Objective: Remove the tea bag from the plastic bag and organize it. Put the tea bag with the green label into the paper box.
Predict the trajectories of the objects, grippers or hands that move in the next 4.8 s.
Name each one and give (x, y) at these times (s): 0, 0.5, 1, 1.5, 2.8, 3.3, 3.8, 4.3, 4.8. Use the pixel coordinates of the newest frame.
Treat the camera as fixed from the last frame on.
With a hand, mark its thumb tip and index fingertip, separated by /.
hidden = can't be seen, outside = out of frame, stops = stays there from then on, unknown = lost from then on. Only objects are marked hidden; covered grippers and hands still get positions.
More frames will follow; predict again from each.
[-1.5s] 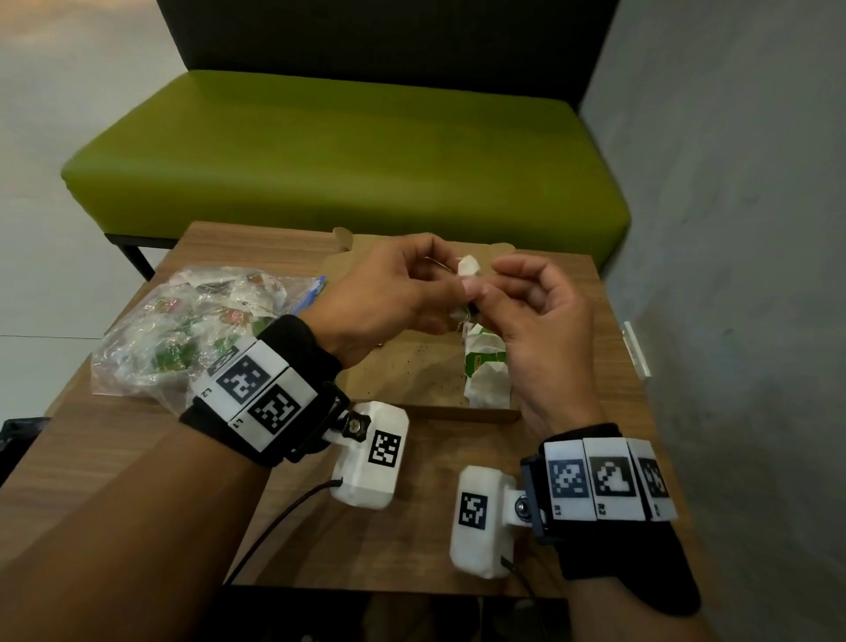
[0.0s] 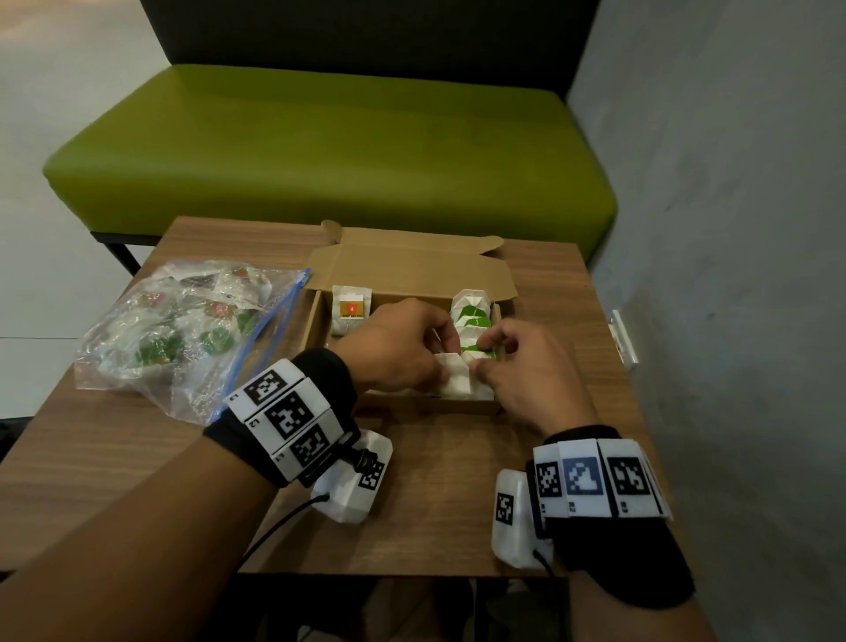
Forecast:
clear zip plastic bag of tea bags: (188, 334) (188, 334) (188, 334) (188, 334) (188, 334) (188, 334) (200, 335) (148, 347) (154, 342)
left hand: (451, 376)/(461, 354) (462, 385)/(460, 363) (477, 383)/(465, 356) (468, 387)/(456, 376) (431, 318)/(414, 321) (362, 272)/(342, 292) (146, 317)/(141, 321) (102, 343)/(118, 346) (95, 354)/(125, 349)
right hand: (465, 357)/(474, 336) (469, 359)/(479, 348) (480, 343)/(478, 342) (482, 344)/(478, 342) (498, 306)/(492, 316) (453, 285)/(446, 295) (270, 339)/(270, 340) (191, 347)/(204, 344) (174, 370)/(176, 367)

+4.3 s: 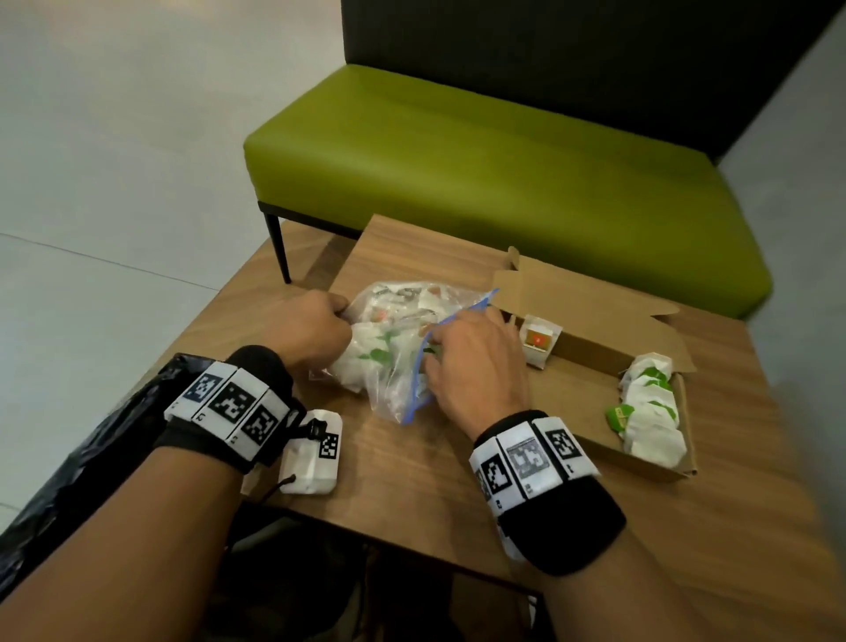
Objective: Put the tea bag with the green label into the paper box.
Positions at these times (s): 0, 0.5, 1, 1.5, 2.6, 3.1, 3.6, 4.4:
clear zip plastic bag of tea bags: (397, 342) (390, 335) (393, 335) (390, 339) (372, 327) stops
bunch of white tea bags: hidden hidden hidden (419, 348) (642, 317) (749, 383) (718, 416) (713, 426)
left hand: (342, 324)/(357, 330) (340, 334)/(366, 336) (364, 330)/(370, 307) (339, 314)/(348, 290) (609, 320)/(608, 319) (747, 393)/(732, 355) (622, 421)/(626, 392) (634, 376)/(640, 381)
right hand: (427, 348)/(427, 346) (395, 362)/(393, 359) (365, 377)/(371, 361) (398, 366)/(397, 356) (623, 338)/(614, 299) (730, 337)/(687, 336) (681, 427)/(677, 409) (667, 436)/(673, 427)

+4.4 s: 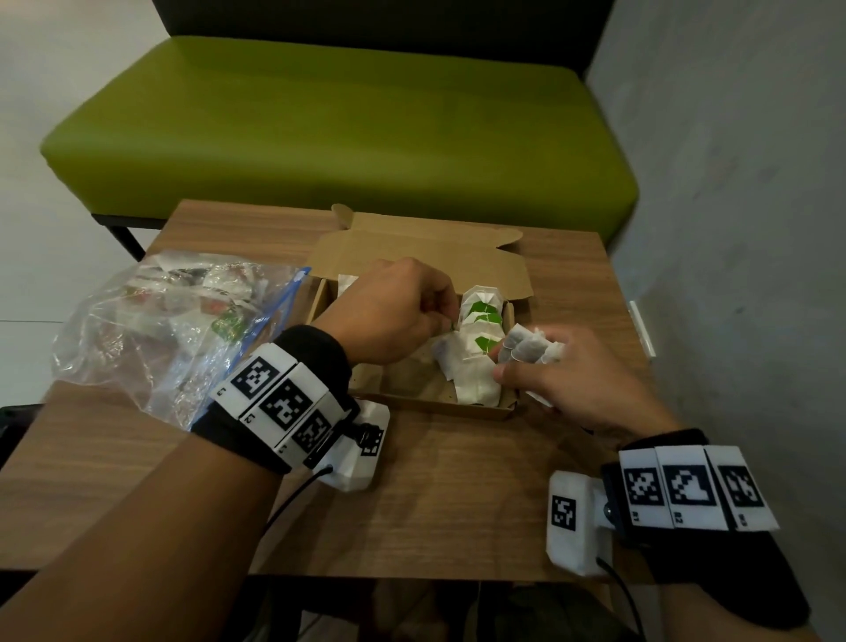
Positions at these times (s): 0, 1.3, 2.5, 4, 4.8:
bunch of white tea bags: (530, 349) (519, 348) (519, 349) (478, 305) (505, 290)
white tea bag with green label: (449, 352) (458, 359) (440, 330) (443, 229) (409, 302)
left hand: (448, 316)/(455, 319) (439, 337)/(434, 328) (438, 310)/(433, 315) (426, 212)/(432, 224) (423, 277)/(421, 285)
right hand: (488, 371)/(495, 360) (481, 369)/(490, 361) (484, 366)/(493, 363) (428, 324)/(441, 317) (458, 286)/(474, 302)

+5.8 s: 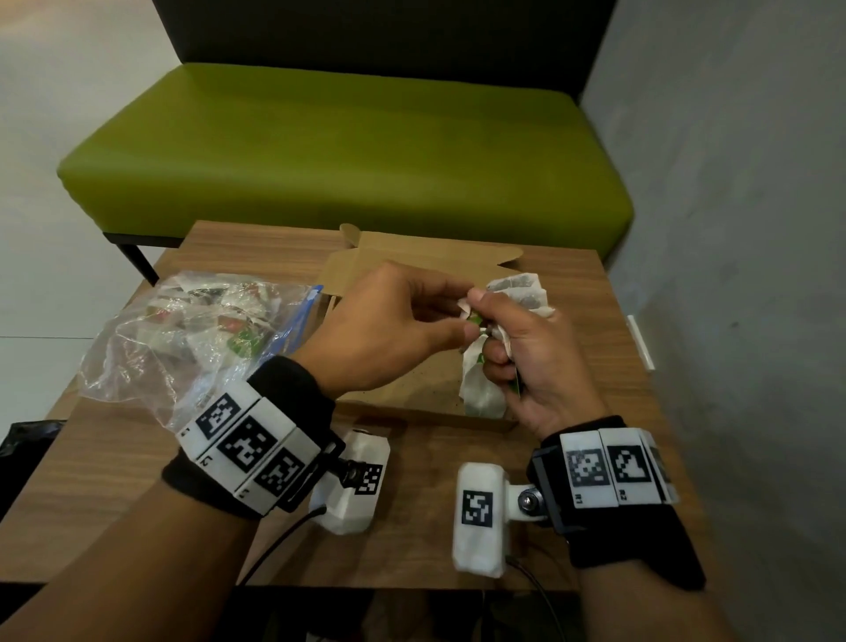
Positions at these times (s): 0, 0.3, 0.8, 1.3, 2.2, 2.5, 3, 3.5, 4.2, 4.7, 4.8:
bunch of white tea bags: (518, 304) (532, 315) (578, 322) (572, 324) (501, 321) (437, 332) (464, 313) (454, 329) (444, 335) (411, 343) (411, 342)
white tea bag with green label: (472, 319) (474, 334) (484, 376) (490, 386) (480, 390) stops
white tea bag with green label: hidden hidden hidden hidden hidden (414, 290) (377, 268) (398, 268) (359, 233) (383, 252) (380, 249)
left hand: (476, 324)/(486, 293) (471, 314)/(495, 294) (478, 359)/(501, 358) (496, 380)/(505, 342) (480, 275)/(484, 268) (424, 292)/(413, 296) (368, 269)/(368, 260) (396, 272)/(401, 242) (361, 209)/(375, 229) (379, 219)/(391, 246) (376, 215)/(390, 240)
right hand: (469, 294)/(473, 304) (488, 298)/(480, 315) (536, 301)/(530, 315) (530, 307)/(527, 321) (526, 254)/(454, 292) (419, 278)/(395, 298) (458, 257)/(452, 283) (411, 319)/(401, 294) (397, 332)/(396, 336) (358, 358)/(361, 343) (360, 353)/(367, 356)

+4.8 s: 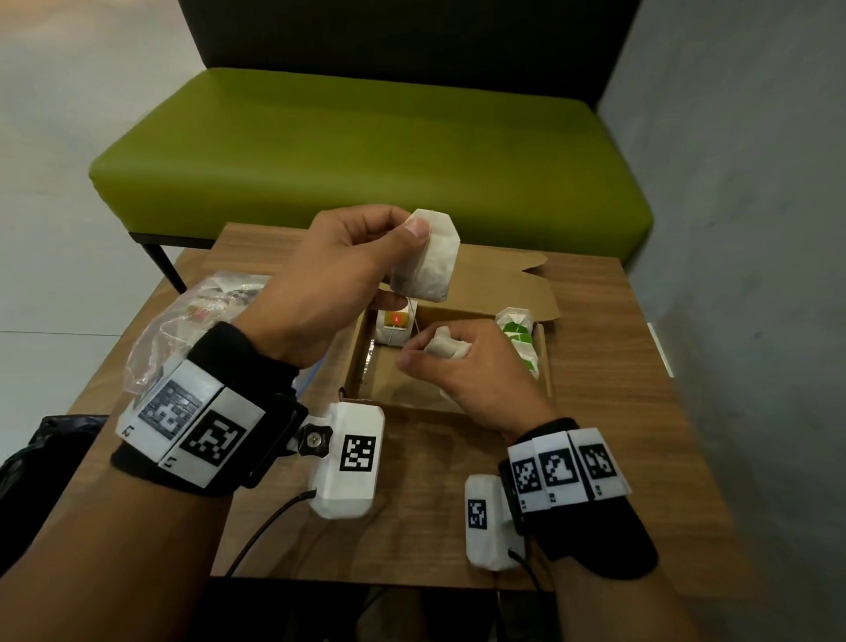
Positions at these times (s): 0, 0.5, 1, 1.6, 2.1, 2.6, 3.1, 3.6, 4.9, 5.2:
bunch of white tea bags: (447, 345) (479, 331) (492, 305) (476, 312) (504, 306) (519, 309) (567, 333) (547, 338) (525, 313) (503, 352)
white tea bag with green label: (427, 255) (399, 276) (418, 332) (411, 333) (412, 314) (446, 302) (487, 333) (485, 322) (469, 324) (469, 324)
left hand: (424, 223)/(436, 247) (417, 226)/(406, 285) (442, 281)/(425, 319) (424, 275)/(423, 317) (424, 286)/(422, 301) (449, 291)/(448, 290) (483, 321)/(479, 320) (475, 310)/(461, 302) (489, 295)/(480, 302) (498, 310)/(497, 306)
right hand: (398, 355)/(404, 358) (439, 312)/(430, 332) (447, 296)/(458, 273) (424, 312)/(426, 293) (451, 287)/(453, 298) (469, 291)/(477, 300) (527, 319)/(531, 329) (514, 341)/(527, 336) (552, 251)/(498, 300) (486, 279)/(462, 303)

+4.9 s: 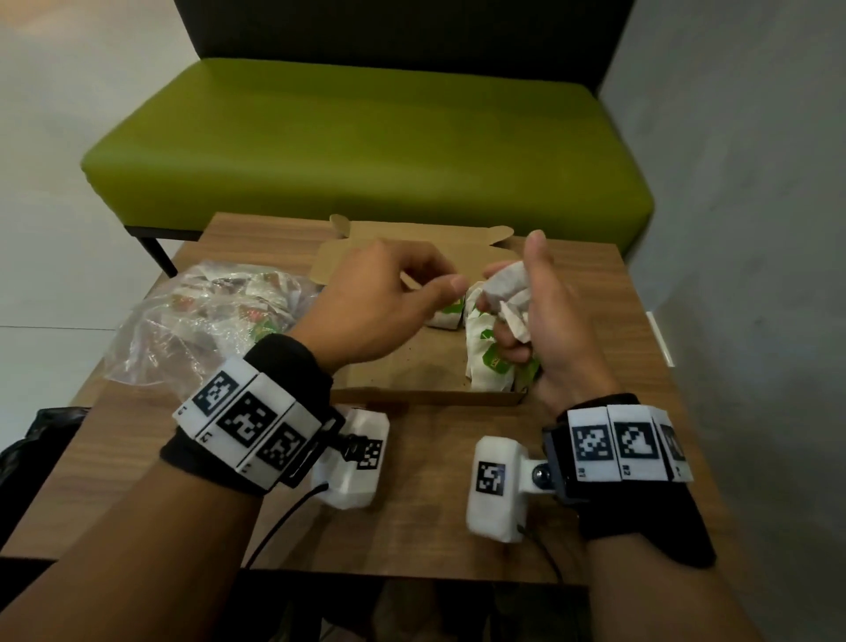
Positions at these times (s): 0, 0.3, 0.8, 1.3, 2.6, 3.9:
bunch of white tea bags: (510, 298) (486, 338) (511, 339) (536, 335) (511, 332) (453, 323)
white tea bag with green label: hidden hidden (457, 289) (472, 279) (392, 291) (389, 295)
white tea bag: hidden hidden hidden (497, 308) (456, 329) (399, 367)
left hand: (470, 279)/(462, 286) (480, 294)/(480, 290) (442, 264)/(438, 273) (447, 262)/(462, 245) (374, 274)/(402, 252) (400, 265)/(422, 260)
right hand: (537, 232)/(482, 285) (468, 262)/(445, 288) (480, 285)/(478, 291) (519, 274)/(529, 279) (501, 280)/(509, 259) (403, 329)/(390, 291)

